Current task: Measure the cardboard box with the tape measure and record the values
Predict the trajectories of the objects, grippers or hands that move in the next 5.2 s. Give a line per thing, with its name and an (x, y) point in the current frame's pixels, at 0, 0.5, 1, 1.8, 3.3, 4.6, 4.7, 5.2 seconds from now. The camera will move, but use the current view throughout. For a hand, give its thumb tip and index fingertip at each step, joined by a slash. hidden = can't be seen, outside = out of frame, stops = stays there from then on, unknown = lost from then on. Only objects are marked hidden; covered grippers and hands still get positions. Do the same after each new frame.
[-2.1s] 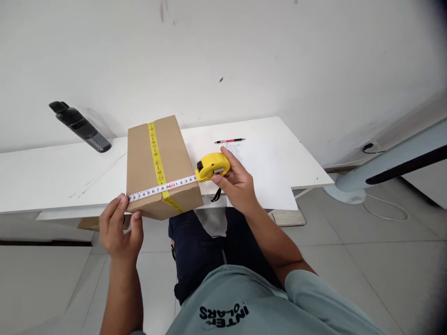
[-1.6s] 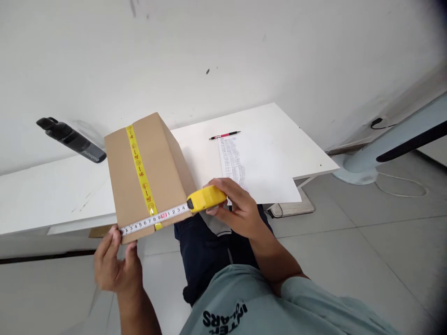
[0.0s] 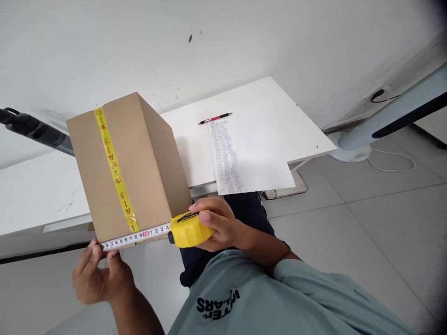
cardboard box with yellow tape: (127, 171) (129, 169) (137, 160) (144, 168) (136, 169) (131, 175) stops
yellow tape measure: (191, 229) (189, 227) (190, 193) (183, 167) (177, 164) (204, 169) (203, 164) (186, 160)
left hand: (113, 245)/(100, 249) (109, 240)/(98, 249) (97, 216)/(88, 219) (97, 205)/(95, 198) (87, 208)/(93, 197) (45, 173)/(58, 190) (66, 170)/(75, 186) (100, 178)/(112, 166)
right hand: (190, 235)/(201, 219) (188, 234)/(197, 215) (185, 209)/(191, 176) (178, 184)/(185, 149) (173, 181)/(179, 141) (198, 187)/(210, 151) (199, 181)/(209, 143) (184, 177)/(185, 140)

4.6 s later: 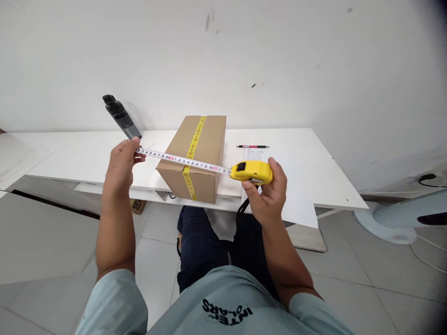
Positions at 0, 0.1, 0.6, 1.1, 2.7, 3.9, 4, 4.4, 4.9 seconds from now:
cardboard box with yellow tape: (194, 158) (194, 158) (192, 157) (191, 158) (183, 142) stops
yellow tape measure: (251, 172) (249, 170) (237, 162) (237, 159) (232, 183) (263, 182) (270, 171) (277, 163) (275, 171)
sheet of paper with handwriting: (279, 186) (279, 186) (279, 186) (279, 186) (279, 186) (279, 186) (279, 186) (279, 186) (269, 196)
left hand: (141, 137)/(139, 152) (147, 141)/(145, 154) (168, 154)/(172, 150) (167, 155)/(166, 150) (187, 205)/(173, 219) (262, 177)/(264, 181) (271, 164)/(273, 169) (286, 162)/(278, 164) (283, 171)/(275, 172)
right hand: (242, 184)/(262, 160) (243, 180)/(262, 155) (232, 174)/(244, 146) (234, 171)/(244, 144) (232, 192)/(232, 169) (265, 199)/(272, 182) (281, 186)/(283, 171) (292, 136)/(288, 134) (263, 144)/(262, 143)

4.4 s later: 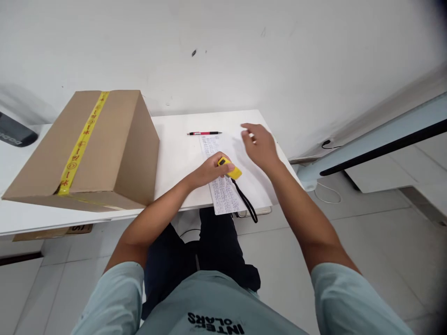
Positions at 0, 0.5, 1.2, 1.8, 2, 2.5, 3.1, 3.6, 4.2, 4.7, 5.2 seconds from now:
yellow tape measure: (229, 168) (227, 179) (231, 185) stops
red and black pen: (204, 133) (204, 139) (206, 124) (225, 143) stops
sheet of paper with handwriting: (235, 174) (227, 189) (227, 193) (227, 190) (227, 190) (226, 189) (225, 188) (224, 188) (223, 188) stops
left hand: (238, 170)/(230, 167) (236, 181)/(228, 178) (241, 194)/(233, 181) stops
right hand: (240, 133)/(236, 129) (213, 139)/(212, 137) (205, 129)/(203, 126) (205, 137)/(211, 149) (204, 143)/(211, 147) (205, 144)/(210, 153) (205, 146)/(209, 154) (205, 145)/(211, 153) (206, 146)/(211, 153) (207, 145)/(211, 153) (207, 145)/(215, 152)

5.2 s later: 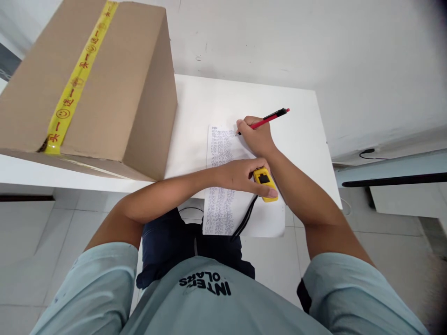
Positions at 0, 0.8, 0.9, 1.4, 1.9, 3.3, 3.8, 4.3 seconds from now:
cardboard box with yellow tape: (94, 91) (94, 91) (94, 91) (94, 91) (94, 91) (79, 117) (80, 122) (2, 120)
yellow tape measure: (265, 184) (267, 214) (255, 267) (149, 266) (150, 252) (161, 133) (171, 126) (174, 213)
red and black pen: (263, 122) (249, 133) (244, 138) (230, 131) (232, 118) stops
left hand: (281, 199)/(264, 181) (272, 251)/(269, 205) (244, 317)/(254, 235) (124, 281)/(154, 242) (114, 287)/(150, 260) outside (19, 178)/(1, 147) (113, 253)/(91, 272)
right hand: (237, 123)/(246, 134) (247, 122)/(241, 117) (248, 128)/(240, 121) (231, 133)/(225, 114) (133, 278)/(138, 230) (144, 146)/(165, 99) (157, 142)/(175, 96) (173, 234)/(182, 164)

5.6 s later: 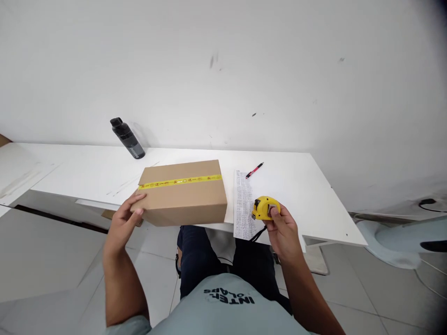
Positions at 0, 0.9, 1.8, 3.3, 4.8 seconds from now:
cardboard box with yellow tape: (182, 193) (225, 185) (225, 185) (226, 184) (199, 194)
yellow tape measure: (266, 208) (310, 220) (308, 181) (300, 182) (259, 240)
left hand: (145, 208)/(145, 196) (201, 205)/(188, 188) (164, 187)/(165, 182) (185, 197)/(184, 184) (193, 216)/(176, 198)
right hand: (273, 206)/(269, 201) (323, 225)/(306, 206) (308, 183)/(316, 170) (297, 187)/(306, 169) (260, 241)/(265, 214)

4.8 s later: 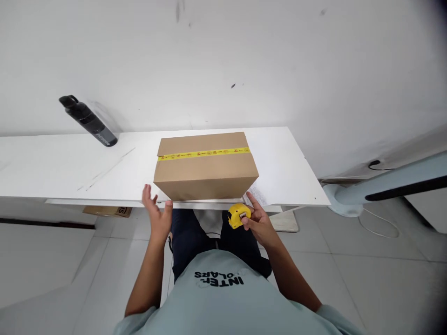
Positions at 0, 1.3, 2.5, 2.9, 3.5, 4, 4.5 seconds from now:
cardboard box with yellow tape: (205, 167) (205, 167) (205, 167) (178, 176) (179, 175) (173, 168) (173, 168)
yellow tape measure: (239, 216) (238, 229) (240, 167) (230, 171) (229, 171) (226, 216) (234, 213)
left hand: (173, 203)/(153, 187) (102, 208)/(108, 191) (137, 218)/(133, 215) (157, 228)/(155, 207) (158, 218)/(154, 207) (205, 231)/(204, 224) (242, 219)/(236, 213)
right hand: (240, 217)/(244, 191) (246, 232)/(231, 207) (242, 171)/(245, 151) (231, 177)/(233, 155) (230, 179)/(233, 156) (229, 225)/(227, 205) (246, 222)/(234, 214)

